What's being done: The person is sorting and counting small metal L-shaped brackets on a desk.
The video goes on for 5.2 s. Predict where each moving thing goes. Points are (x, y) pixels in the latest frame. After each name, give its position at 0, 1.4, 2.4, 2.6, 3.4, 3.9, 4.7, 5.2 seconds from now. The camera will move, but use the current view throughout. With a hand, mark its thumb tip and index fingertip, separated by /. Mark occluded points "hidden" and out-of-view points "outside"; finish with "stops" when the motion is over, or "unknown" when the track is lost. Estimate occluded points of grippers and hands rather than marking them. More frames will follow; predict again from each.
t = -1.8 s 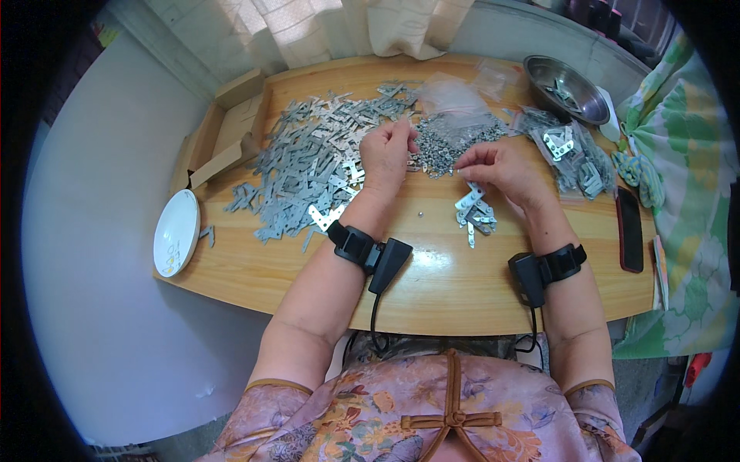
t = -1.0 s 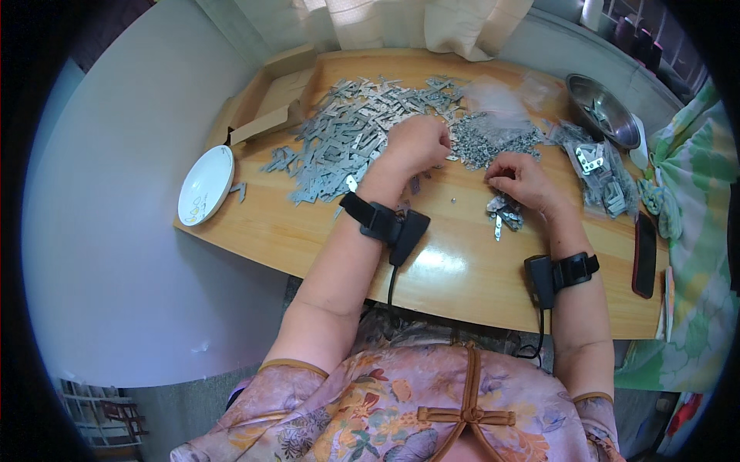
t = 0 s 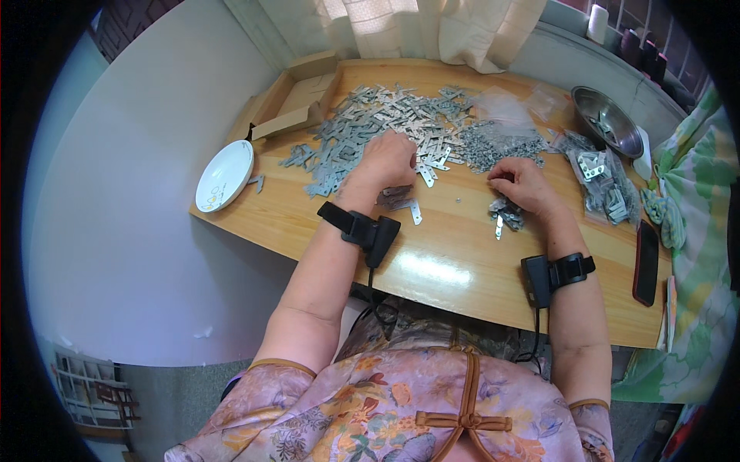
metal L-shaped bracket: hidden (489, 134) (503, 140) (504, 141) (500, 146) stops
left hand: (409, 172)/(407, 165) (490, 142)/(492, 141) (496, 141)/(501, 149) (498, 142)/(504, 150) (501, 147)/(508, 156) stops
right hand: (495, 183)/(493, 179) (518, 167)/(521, 167) (518, 150)/(517, 150) (518, 146)/(517, 147) (517, 147)/(516, 146) (514, 149)/(510, 147) stops

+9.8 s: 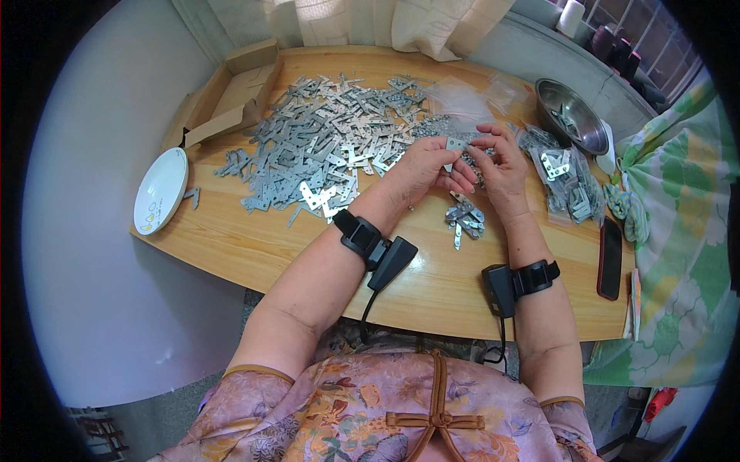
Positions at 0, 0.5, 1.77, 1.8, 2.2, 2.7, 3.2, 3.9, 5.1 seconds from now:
metal L-shaped bracket: (454, 144) (456, 139) (457, 147) (457, 146) (459, 146) (459, 152) (459, 156) (457, 157) (455, 162)

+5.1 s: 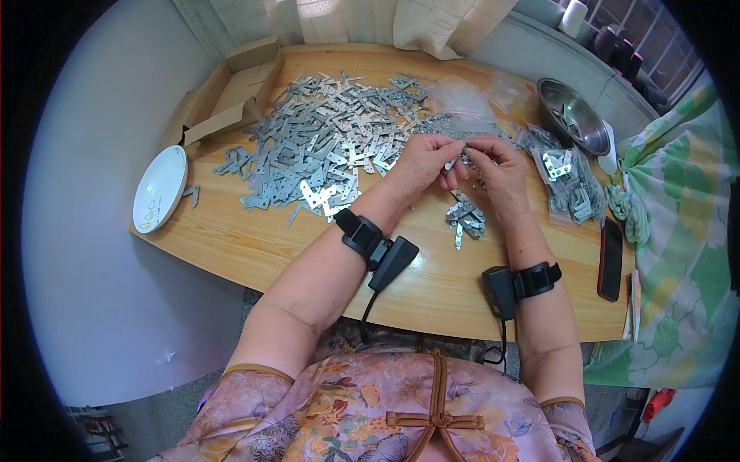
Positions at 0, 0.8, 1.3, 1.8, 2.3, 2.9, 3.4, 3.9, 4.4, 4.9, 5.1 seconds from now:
metal L-shaped bracket: (457, 158) (461, 153) (470, 143) (472, 140) (478, 136) (475, 138) (464, 145) (460, 141) (459, 142) (471, 147) (467, 147)
left hand: (461, 143)/(466, 156) (462, 140)/(469, 152) (469, 147)/(478, 154) (470, 147)/(479, 154) (472, 148)/(479, 144) (472, 155)/(468, 154) (462, 143)/(453, 150) (451, 138)/(449, 141) (450, 123)/(447, 136) (465, 145)/(460, 154) (464, 136)/(460, 144)
right hand: (470, 154)/(470, 148) (470, 150)/(471, 145) (479, 142)/(478, 131) (478, 142)/(482, 139) (483, 137)/(483, 126) (481, 141)/(483, 126) (464, 154)/(474, 120) (460, 155)/(479, 116) (460, 160)/(473, 119) (484, 140)/(504, 116) (477, 143)/(498, 114)

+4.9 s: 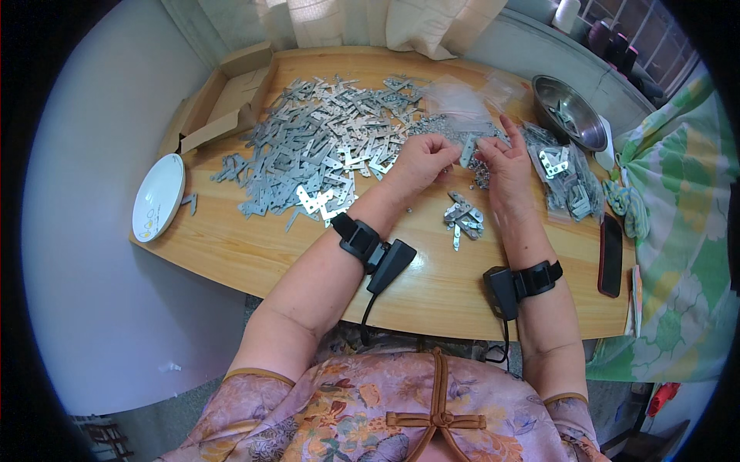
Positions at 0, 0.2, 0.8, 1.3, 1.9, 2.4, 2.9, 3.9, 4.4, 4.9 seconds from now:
metal L-shaped bracket: (467, 150) (463, 150) (462, 151) (452, 150) (454, 148) (464, 142) (464, 141) (465, 143) (450, 133) (450, 133)
left hand: (461, 149)/(455, 158) (459, 139)/(456, 147) (462, 151)/(457, 155) (455, 140)/(451, 144) (446, 128)/(447, 138) (456, 138)/(459, 148) (454, 136)/(462, 147) (460, 140)/(468, 153) (442, 127)/(449, 138) (439, 129)/(442, 139)
right hand: (479, 142)/(499, 118) (472, 146)/(493, 116) (471, 149)/(492, 116) (451, 167)/(468, 117) (465, 153)/(485, 116) (474, 146)/(489, 118) (478, 148)/(480, 140) (474, 149)/(480, 146) (474, 161)/(479, 158) (472, 164)/(476, 163)

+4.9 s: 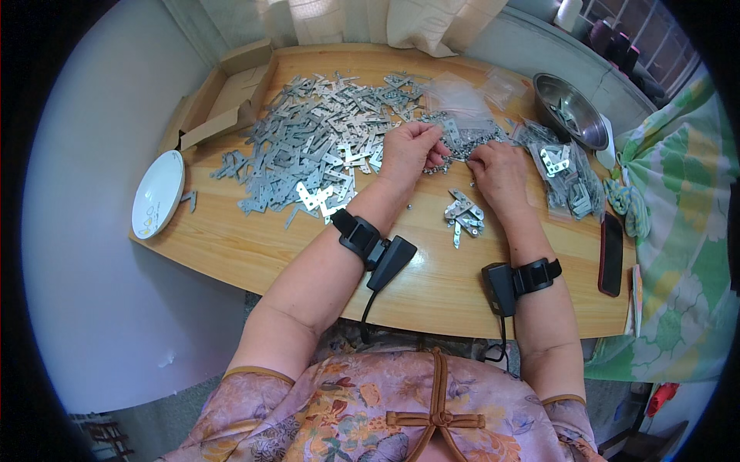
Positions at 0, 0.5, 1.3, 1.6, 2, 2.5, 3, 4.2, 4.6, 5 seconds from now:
metal L-shaped bracket: (451, 131) (451, 136) (457, 142) (455, 143) (455, 147) (454, 152) (458, 151) stops
left hand: (440, 126)/(443, 137) (440, 126)/(446, 136) (449, 134)/(451, 146) (449, 133)/(451, 146) (451, 133)/(452, 151) (455, 135)/(454, 154) (459, 134)/(459, 150) stops
right hand: (473, 162)/(476, 160) (474, 153)/(477, 150) (472, 146)/(470, 140) (471, 145)/(473, 140) (468, 147)/(470, 141) (464, 153)/(465, 146) (466, 150)/(470, 146) (467, 150)/(470, 147) (468, 147)/(469, 140) (469, 146)/(470, 140)

